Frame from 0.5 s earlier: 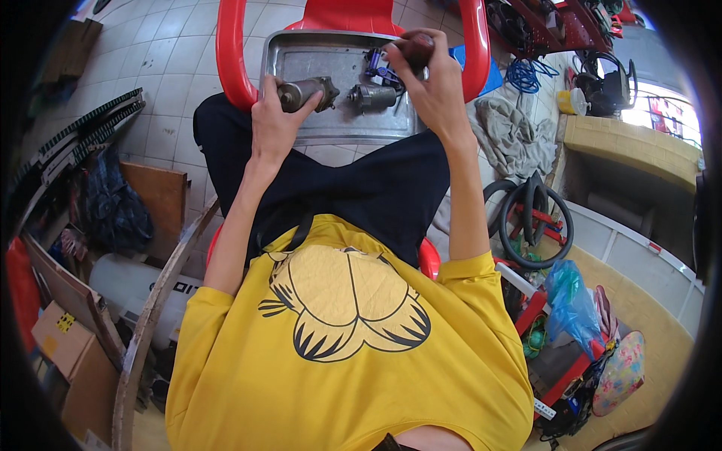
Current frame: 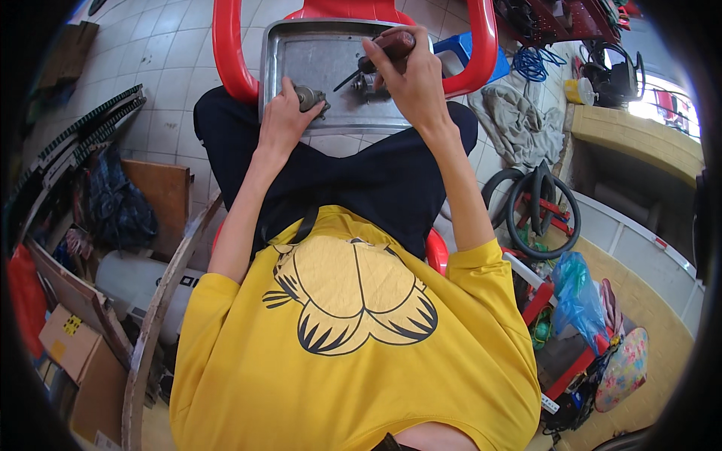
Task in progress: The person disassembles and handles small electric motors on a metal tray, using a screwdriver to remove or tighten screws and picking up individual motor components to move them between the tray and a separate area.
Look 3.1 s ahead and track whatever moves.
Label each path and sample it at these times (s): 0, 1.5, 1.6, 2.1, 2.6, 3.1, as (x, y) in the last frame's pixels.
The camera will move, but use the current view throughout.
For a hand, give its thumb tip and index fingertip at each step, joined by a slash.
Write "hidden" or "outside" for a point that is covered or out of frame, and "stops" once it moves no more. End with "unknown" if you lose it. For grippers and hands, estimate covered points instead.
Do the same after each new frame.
screwdriver with reddish-brown handle: (381, 54) (336, 58) (337, 61) (341, 58) (345, 60) (436, 45)
left hand: (322, 102)/(294, 91) (328, 103)/(300, 86) (327, 102)/(299, 86) (328, 102)/(301, 83) (324, 107)/(305, 77) (288, 84)/(286, 90)
right hand: (362, 50)/(390, 41) (332, 68)/(324, 43) (335, 65)/(324, 42) (337, 58)/(333, 35) (340, 75)/(346, 38) (404, 42)/(427, 18)

